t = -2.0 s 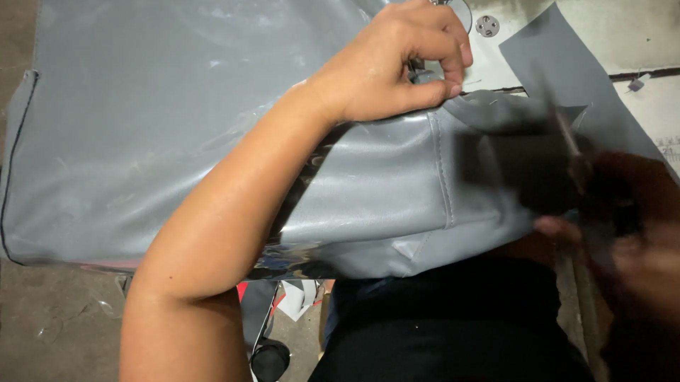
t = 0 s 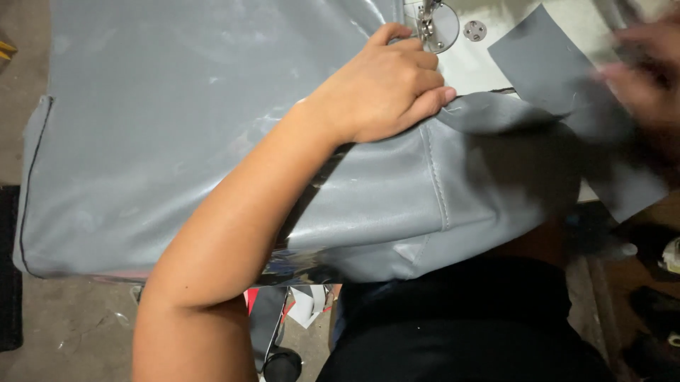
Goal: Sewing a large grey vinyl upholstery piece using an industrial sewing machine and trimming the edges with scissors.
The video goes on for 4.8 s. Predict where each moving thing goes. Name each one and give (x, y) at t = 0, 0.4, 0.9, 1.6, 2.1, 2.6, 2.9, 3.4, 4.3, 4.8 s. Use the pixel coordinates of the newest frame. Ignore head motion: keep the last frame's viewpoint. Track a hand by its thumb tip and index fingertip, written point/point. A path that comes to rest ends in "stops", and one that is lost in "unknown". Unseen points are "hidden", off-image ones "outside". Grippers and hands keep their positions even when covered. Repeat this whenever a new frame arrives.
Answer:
large grey vinyl upholstery piece: (250, 122) (248, 124) (251, 123) (249, 124) (243, 126) (247, 125) (247, 122) (242, 121) (232, 125) (226, 127)
scissors with maroon handles: (635, 32) (574, 35) stops
left hand: (451, 95)/(418, 105) (430, 92)/(429, 116) (444, 92)/(437, 93) (449, 87)/(449, 72) (437, 128)/(428, 102) (454, 127)/(426, 117) (437, 128)/(440, 105) (433, 112)/(423, 99) (424, 114)/(418, 88) (421, 109)/(422, 53)
right hand: (558, 86)/(560, 53) (481, 120)/(481, 104) (512, 63)/(498, 62) (470, 97)/(484, 78) (456, 106)/(460, 127) (467, 132)/(468, 145) (460, 131)/(469, 149) (441, 85)/(462, 118) (460, 82)/(469, 85) (444, 85)/(454, 76)

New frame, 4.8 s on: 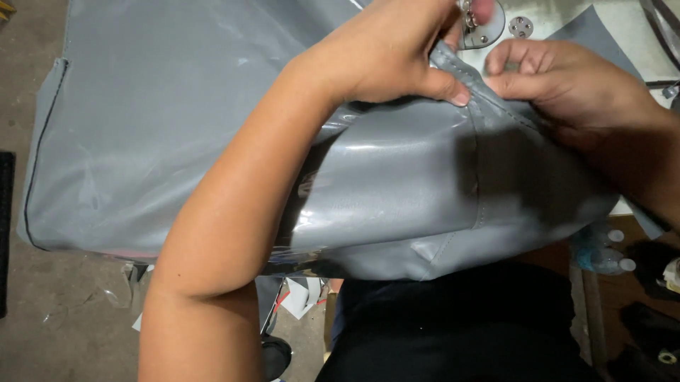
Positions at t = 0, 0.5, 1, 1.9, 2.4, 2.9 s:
large grey vinyl upholstery piece: (255, 106) (254, 105) (260, 104) (286, 75) (292, 92) (295, 62)
left hand: (463, 106)/(475, 47) (472, 101)/(471, 82) (476, 107)/(472, 84) (459, 73)/(458, 41) (465, 75)/(457, 49) (473, 29)/(461, 6)
right hand: (485, 83)/(497, 75) (498, 92)/(487, 102) (483, 106)/(484, 113) (471, 101)/(513, 113) (477, 84)/(535, 94) (480, 34)/(489, 60)

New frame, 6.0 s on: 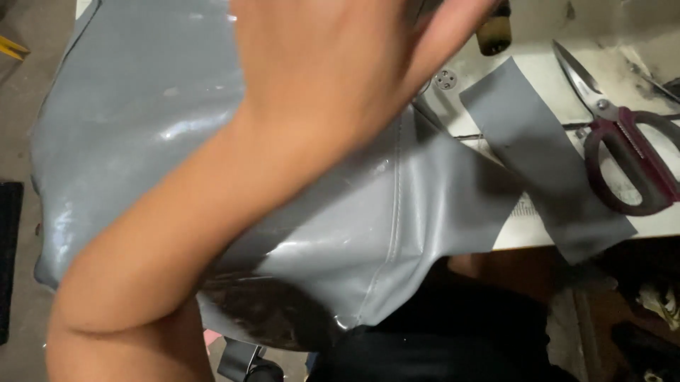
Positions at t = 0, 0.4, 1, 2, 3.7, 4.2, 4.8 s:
scissors with maroon handles: (614, 125) (614, 125) (614, 125) (632, 135) (568, 105) stops

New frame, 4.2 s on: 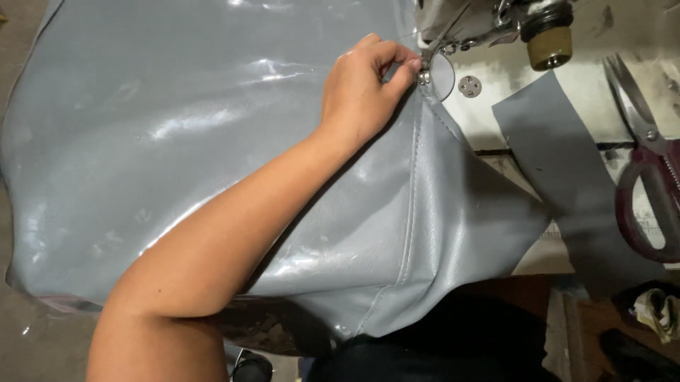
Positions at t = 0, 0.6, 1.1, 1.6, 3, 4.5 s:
left hand: (414, 63)/(415, 72) (415, 60)/(415, 70) (416, 63)/(416, 72) (417, 64)/(416, 73) (424, 63)/(421, 72) (432, 126)/(439, 96)

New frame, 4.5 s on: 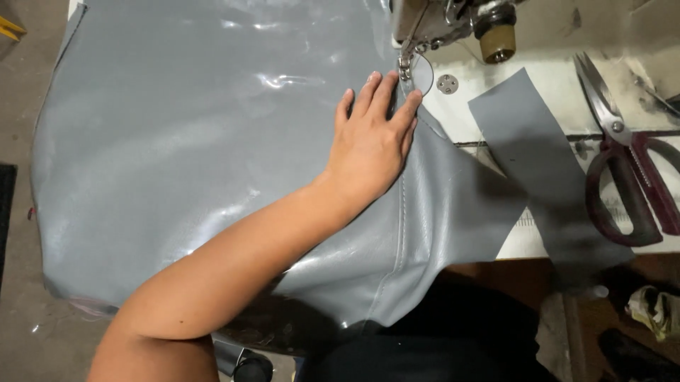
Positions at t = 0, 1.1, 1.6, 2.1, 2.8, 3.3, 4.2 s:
large grey vinyl upholstery piece: (244, 149) (262, 169) (245, 163) (230, 153) (229, 165) (232, 165) (227, 148)
left hand: (409, 122)/(415, 94) (109, 121)/(67, 96) (55, 211)/(44, 215) unknown

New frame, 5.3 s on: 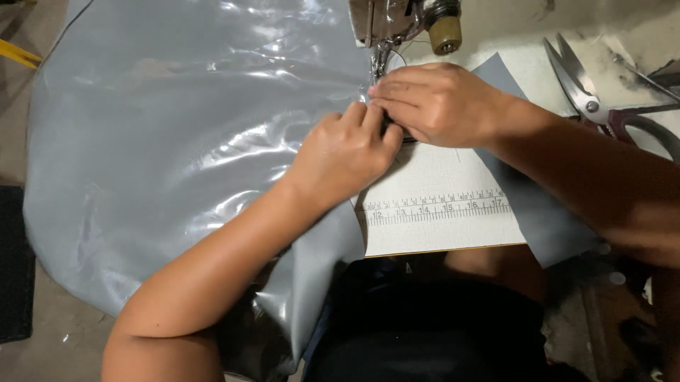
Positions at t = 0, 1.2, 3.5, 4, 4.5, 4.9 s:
large grey vinyl upholstery piece: (207, 154) (205, 126) (173, 59) (192, 88) (195, 96) (194, 102)
left hand: (375, 124)/(375, 137) (368, 146)/(371, 136) unknown
right hand: (382, 107)/(376, 100) (394, 146)/(378, 130) (393, 117)/(379, 106) (395, 109)/(371, 101) (385, 120)/(373, 107) (388, 123)/(375, 108)

